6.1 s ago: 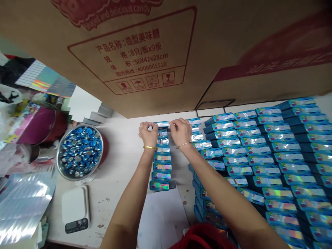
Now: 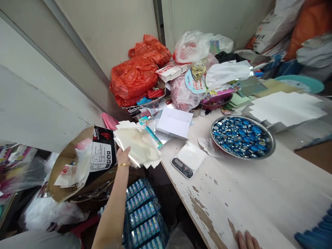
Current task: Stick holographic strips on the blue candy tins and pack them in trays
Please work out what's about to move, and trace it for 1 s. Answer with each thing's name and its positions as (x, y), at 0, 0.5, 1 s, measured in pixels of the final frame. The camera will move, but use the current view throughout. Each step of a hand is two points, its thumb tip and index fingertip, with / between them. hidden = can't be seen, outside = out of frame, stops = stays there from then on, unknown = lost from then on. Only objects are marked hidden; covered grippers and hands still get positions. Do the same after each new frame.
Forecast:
stack of white tray blanks: (137, 144) (232, 225) outside
clear plastic sheets: (139, 143) (227, 228) outside
left hand: (132, 145)/(128, 145) (214, 212)/(208, 199) (245, 233)/(237, 218)

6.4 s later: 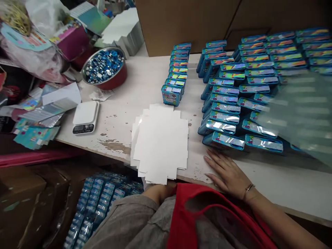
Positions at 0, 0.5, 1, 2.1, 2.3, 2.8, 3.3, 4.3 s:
white and blue cardboard tray: (162, 144) (163, 142) (166, 144) (173, 155) (172, 153) (172, 144) (170, 144) (168, 141)
right hand: (209, 174)/(205, 157) (162, 192)/(160, 166) (177, 182)/(171, 175) (195, 191)/(186, 182) (198, 191)/(191, 184) (188, 182)/(180, 177) (192, 189)/(181, 182) (189, 183)/(178, 176)

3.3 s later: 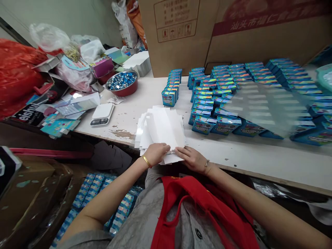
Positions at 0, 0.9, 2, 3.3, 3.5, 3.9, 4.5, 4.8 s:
white and blue cardboard tray: (167, 133) (165, 130) (165, 128) (167, 148) (166, 148) (165, 149) (161, 139) (162, 135)
left hand: (168, 151)/(168, 152) (170, 157)/(156, 140) (168, 148)/(173, 141) (165, 135)/(166, 135) (165, 135)/(167, 135) (166, 135)/(167, 136) (159, 131)/(165, 126) (162, 145)/(160, 145)
right hand: (182, 159)/(172, 151) (179, 153)/(170, 144) (177, 149)/(185, 131) (184, 138)/(182, 137) (183, 138)/(180, 137) (182, 138)/(179, 138) (175, 126)/(171, 127) (172, 128)/(170, 124)

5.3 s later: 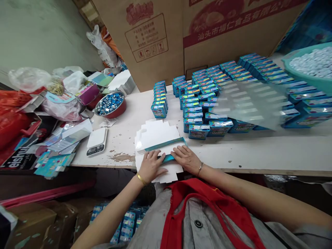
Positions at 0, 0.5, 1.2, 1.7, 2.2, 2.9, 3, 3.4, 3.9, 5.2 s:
white and blue cardboard tray: (166, 151) (166, 151) (168, 152) (162, 156) (172, 149) (169, 147) (169, 148) (170, 147) (171, 144) (166, 142)
left hand: (165, 165)/(165, 155) (162, 162)/(163, 158) (167, 159)/(166, 157) (150, 157)/(151, 153) (165, 167)/(170, 159) (168, 179)/(171, 172) (167, 177)/(171, 171) (169, 170)/(171, 170) (174, 164)/(174, 160) (175, 164)/(174, 164)
right hand: (176, 157)/(171, 153) (173, 159)/(177, 156) (179, 162)/(180, 159) (172, 160)/(167, 154) (180, 164)/(180, 163) (181, 175)/(180, 165) (180, 175)/(180, 165) (182, 170)/(178, 165) (188, 170)/(178, 161) (176, 163)/(175, 159)

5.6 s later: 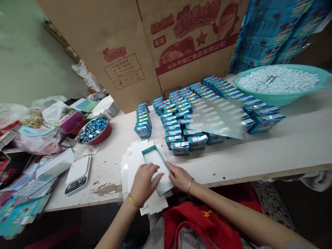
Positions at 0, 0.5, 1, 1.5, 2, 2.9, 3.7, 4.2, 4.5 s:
white and blue cardboard tray: (158, 169) (176, 184) (180, 182) (185, 175) (186, 173) (186, 170) stops
bunch of three blue candy tins: (177, 143) (180, 143) (176, 139) (183, 159) (190, 156) (189, 149) (187, 144) stops
bunch of four blue candy tins: (171, 127) (171, 127) (171, 127) (171, 127) (171, 127) (171, 127) (170, 124) (153, 141) (187, 167)
left hand: (164, 175)/(162, 170) (187, 157)/(179, 132) (178, 147)/(168, 121) (182, 174)/(178, 142) (186, 170)/(187, 141) (185, 161)/(187, 136) (174, 135)/(173, 117) (158, 153)/(142, 126) (187, 187)/(185, 154)
right hand: (170, 174)/(163, 163) (188, 188)/(178, 171) (195, 189)/(188, 172) (196, 178)/(191, 163) (197, 177)/(194, 157) (197, 176)/(193, 157) (195, 172)/(192, 156) (197, 169)/(192, 155) (197, 169)/(192, 155)

